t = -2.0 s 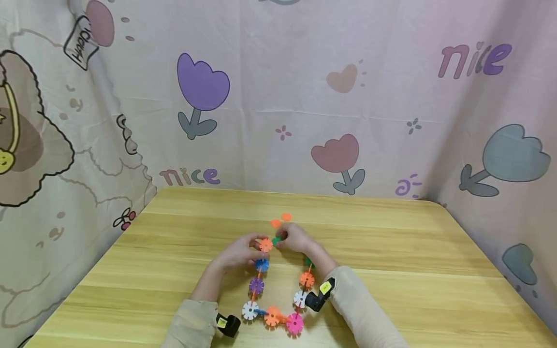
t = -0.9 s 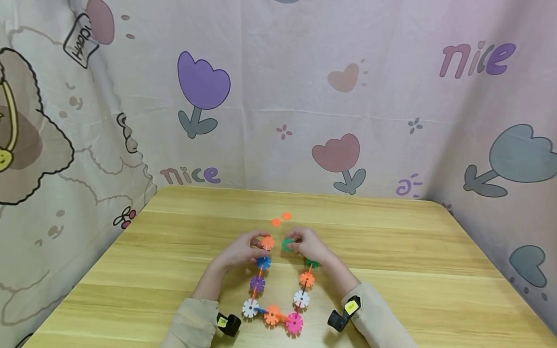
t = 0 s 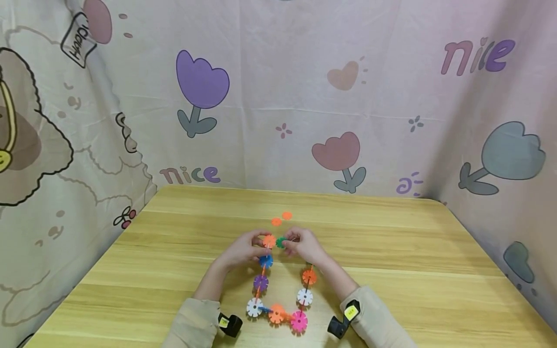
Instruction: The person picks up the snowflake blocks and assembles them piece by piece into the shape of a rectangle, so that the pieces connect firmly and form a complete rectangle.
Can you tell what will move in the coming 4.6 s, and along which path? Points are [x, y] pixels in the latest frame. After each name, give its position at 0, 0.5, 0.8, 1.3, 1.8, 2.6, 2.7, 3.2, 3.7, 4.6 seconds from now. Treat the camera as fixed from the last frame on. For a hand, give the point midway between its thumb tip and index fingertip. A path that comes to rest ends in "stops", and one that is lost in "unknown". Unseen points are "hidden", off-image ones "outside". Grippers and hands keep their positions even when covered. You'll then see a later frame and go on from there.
right hand: [276, 245] [274, 249] [274, 245] [276, 243] [275, 246] [273, 246] [273, 246] [282, 231] [285, 209] [280, 217]

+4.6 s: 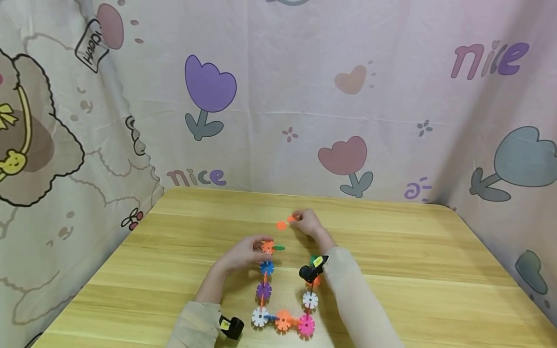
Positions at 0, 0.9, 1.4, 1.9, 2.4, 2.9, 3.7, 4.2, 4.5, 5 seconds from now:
orange snowflake block: [292, 219] [303, 231] [308, 241] [300, 245] [295, 247] [293, 249] [293, 249] [290, 247] [288, 251] [280, 250]
right hand: [285, 221] [298, 232] [300, 243] [290, 246] [287, 248] [286, 250] [285, 249] stops

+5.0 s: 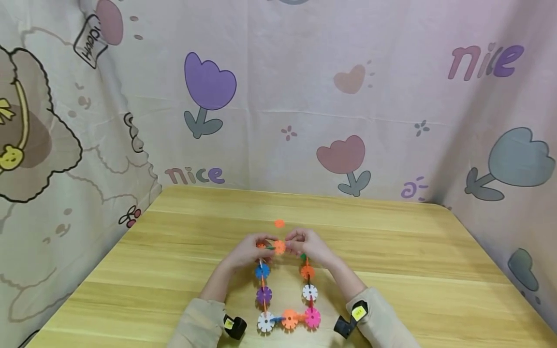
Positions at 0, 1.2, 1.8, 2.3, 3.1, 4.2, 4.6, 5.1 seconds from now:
orange snowflake block: [279, 223] [280, 224] [281, 226] [287, 228] [292, 238] [287, 244] stops
right hand: [280, 245] [275, 221] [275, 227] [282, 229] [284, 240] [281, 251] stops

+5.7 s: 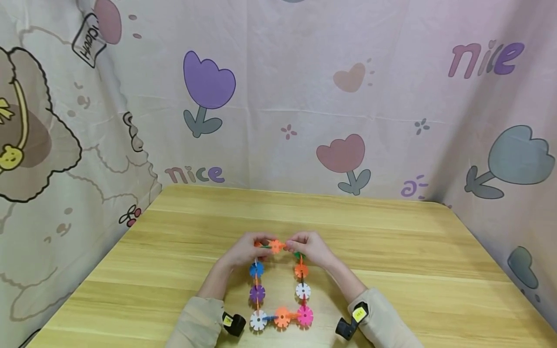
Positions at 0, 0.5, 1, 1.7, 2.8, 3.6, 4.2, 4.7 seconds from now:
right hand: [280, 248] [281, 247] [286, 241] [292, 254] [291, 244] stops

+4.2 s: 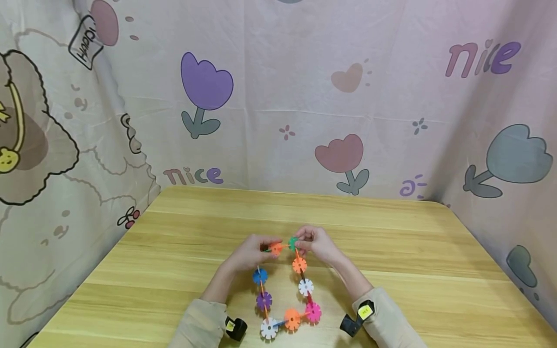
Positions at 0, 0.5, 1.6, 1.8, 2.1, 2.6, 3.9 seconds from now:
multicolored snowflake block assembly: [283, 284] [284, 286] [285, 282] [285, 281] [284, 277] [283, 267] [298, 254]
orange snowflake block: [276, 248] [277, 250] [276, 248] [274, 246] [273, 243] [266, 236] [271, 251]
orange snowflake block: [285, 245] [286, 246] [285, 244] [283, 242] [281, 239] [274, 231] [272, 244]
left hand: [274, 251] [277, 252] [274, 251] [272, 249] [270, 247] [264, 239] [267, 253]
right hand: [288, 245] [289, 246] [302, 253] [305, 263] [307, 289] [306, 270] [320, 243]

